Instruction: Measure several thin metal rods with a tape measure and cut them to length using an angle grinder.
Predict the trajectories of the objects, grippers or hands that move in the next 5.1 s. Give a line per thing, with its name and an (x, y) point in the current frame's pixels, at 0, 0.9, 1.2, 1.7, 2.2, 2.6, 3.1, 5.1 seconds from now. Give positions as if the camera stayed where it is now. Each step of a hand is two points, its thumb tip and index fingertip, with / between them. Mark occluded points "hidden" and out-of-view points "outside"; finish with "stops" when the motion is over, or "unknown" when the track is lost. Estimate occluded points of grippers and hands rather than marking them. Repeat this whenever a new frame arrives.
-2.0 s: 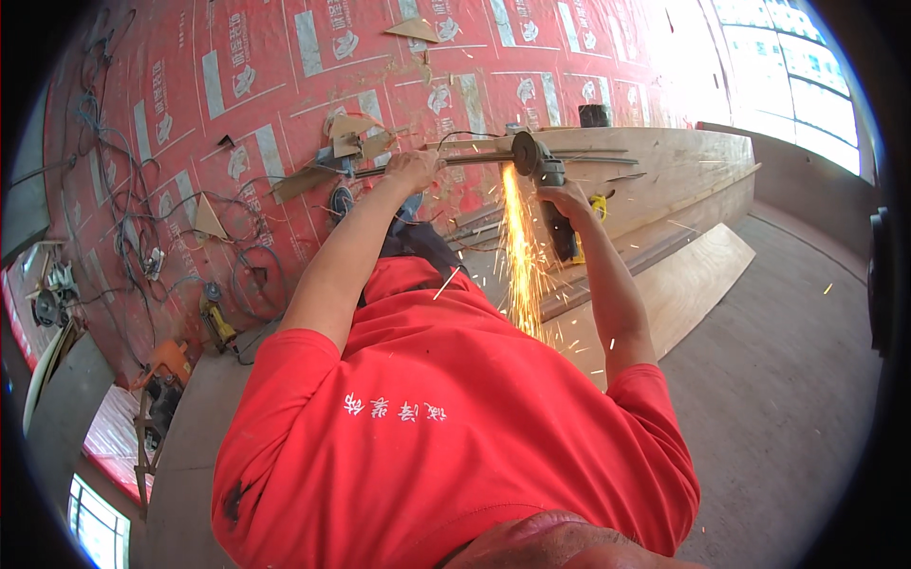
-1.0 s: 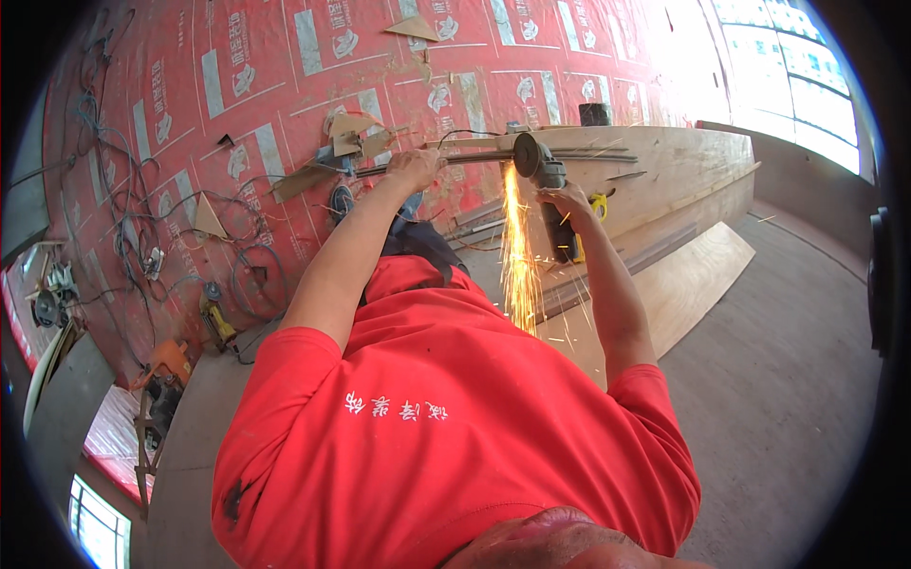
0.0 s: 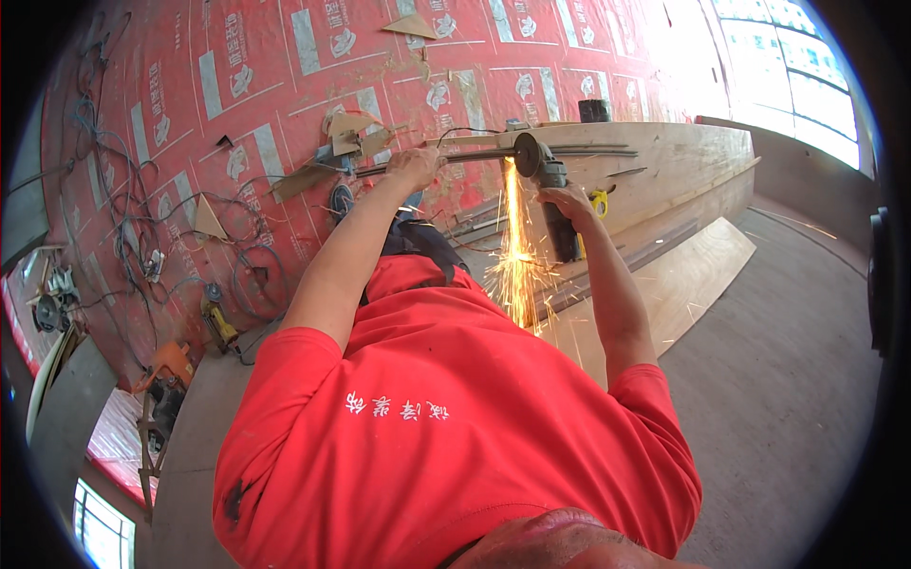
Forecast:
angle grinder: (551, 185) (588, 217) (611, 306) (589, 338) (604, 329) (608, 329) (610, 326) (604, 319)
bunch of short thin metal rods: (434, 161) (426, 156) (505, 168) (589, 253) (585, 251) (577, 253) stops
thin metal rod: hidden hidden (577, 148) (577, 148) (577, 148) (577, 148) (569, 124) (577, 156)
left hand: (445, 162)/(429, 159) (426, 161)/(413, 161) (471, 172)/(479, 163) (582, 259)/(581, 254) (584, 255)/(580, 248) (579, 256)/(573, 247) (562, 156)/(553, 140) (576, 166)/(568, 157)
right hand: (542, 195)/(546, 193) (585, 213)/(579, 216) (615, 300)/(607, 296) (590, 333)/(581, 326) (607, 325)/(599, 318) (613, 327)/(602, 319) (613, 324)/(602, 316) (608, 319)/(600, 310)

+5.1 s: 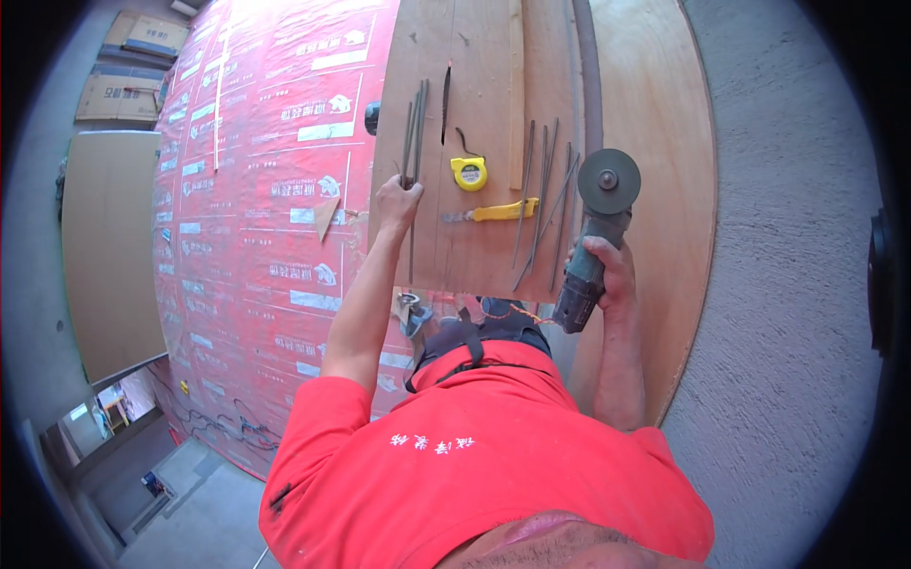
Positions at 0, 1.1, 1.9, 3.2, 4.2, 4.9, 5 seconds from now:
angle grinder: (596, 239) (577, 211) (561, 222) (539, 278) (455, 236) (462, 225) (461, 225)
thin metal rod: (416, 156) (401, 237) (414, 247) (414, 248) (403, 278) (401, 286) (400, 287)
thin metal rod: (408, 178) (399, 242) (398, 253) (405, 262) (399, 282) stops
pair of long thin metal rods: (420, 149) (489, 133) stops
left hand: (418, 183)/(411, 186) (396, 235)/(400, 238) (351, 270)/(362, 278) (407, 292)/(416, 284) (395, 309)/(399, 310) stops
right hand: (593, 241)/(587, 233) (568, 216)/(560, 207) (552, 227)/(544, 222) (528, 285)/(525, 267) (451, 254)/(458, 231) (459, 242)/(466, 220) (460, 241)/(466, 219)

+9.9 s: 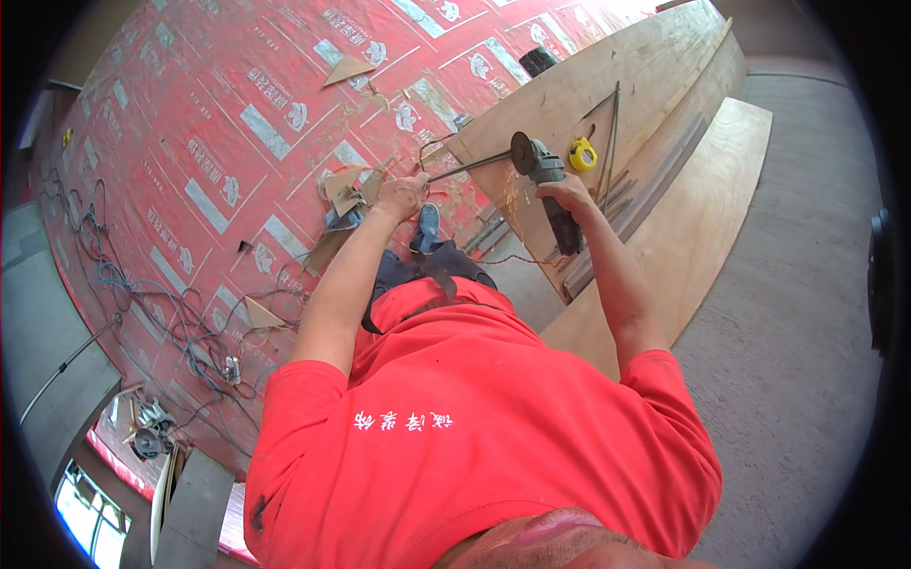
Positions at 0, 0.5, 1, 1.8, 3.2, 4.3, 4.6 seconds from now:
angle grinder: (549, 185) (609, 196) (596, 189) (397, 132) (451, 151) stops
thin metal rod: (448, 175) (453, 174) (508, 146) (500, 152) (575, 184) (584, 169) (586, 162)
thin metal rod: (446, 174) (451, 172) (504, 141) (529, 150) stops
left hand: (422, 185)/(423, 181) (435, 186)/(430, 185) (507, 160)/(489, 148) (414, 163)/(397, 156) (441, 186)/(426, 156) (439, 180)/(425, 156) unknown
right hand: (543, 192)/(547, 189) (603, 193)/(602, 192) (595, 186)/(585, 186) (492, 115)/(497, 135) (548, 171)/(531, 157) (544, 157)/(525, 146) (544, 154)/(530, 149)

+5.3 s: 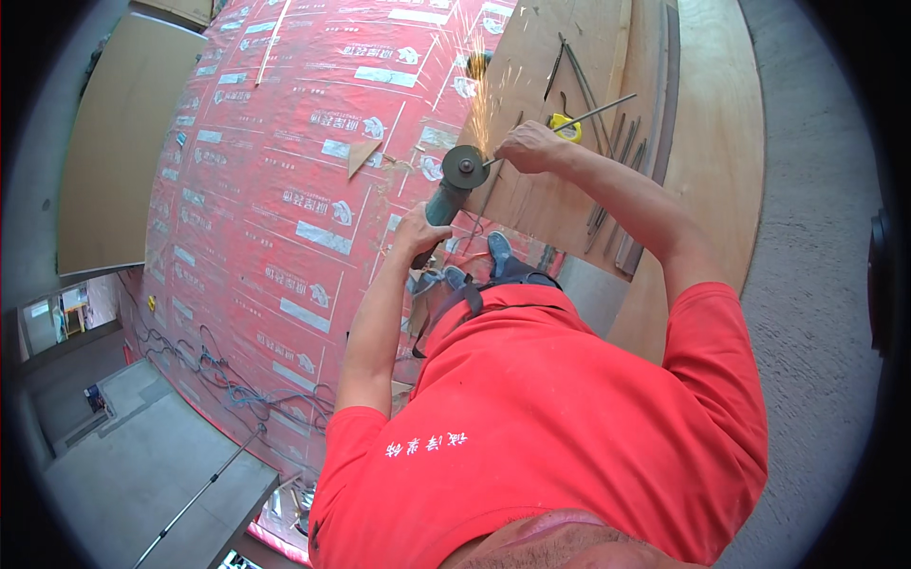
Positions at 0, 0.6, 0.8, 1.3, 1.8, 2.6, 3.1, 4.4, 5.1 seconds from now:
thin metal rod: (559, 127) (558, 128) (554, 121) (581, 146) (601, 152) (563, 140) (563, 132) stops
right hand: (516, 156)/(510, 157) (509, 156)/(498, 158) (512, 156)/(500, 159) (587, 160)/(576, 146) (587, 153)/(588, 149) (518, 152)/(502, 152) (520, 152)/(510, 154) (511, 155)/(502, 158) (512, 156)/(504, 159)

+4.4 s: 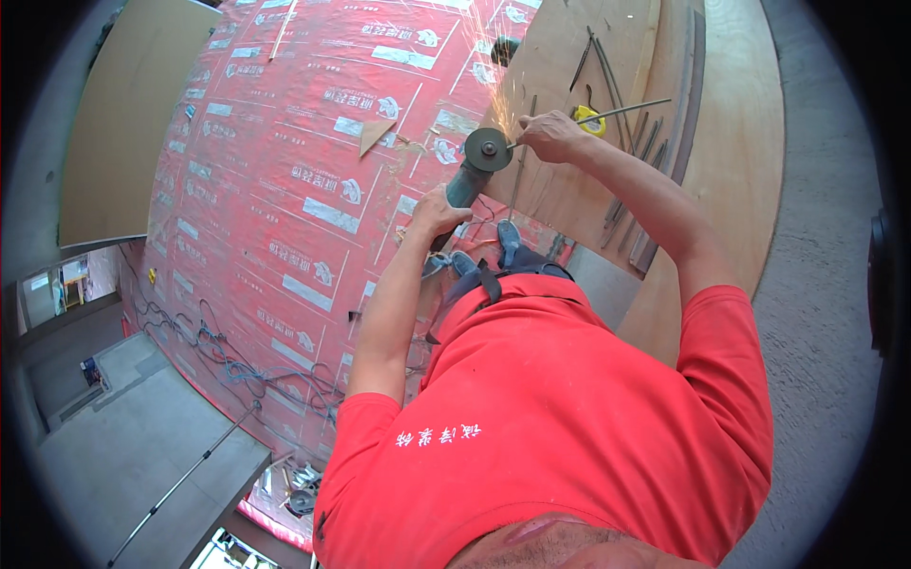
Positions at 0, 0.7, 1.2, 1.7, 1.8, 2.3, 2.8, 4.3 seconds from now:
thin metal rod: (588, 118) (586, 123) (635, 98) (651, 103) stops
thin metal rod: (522, 154) (522, 154) (522, 154) (522, 154) (523, 149) (571, 121) (593, 139) (588, 127)
right hand: (535, 143)/(525, 145) (536, 144)/(527, 146) (631, 123)/(628, 127) (531, 139)/(532, 147) (527, 132)/(533, 136) (549, 115)/(540, 108) (549, 145)/(532, 143) (535, 143)/(523, 144)

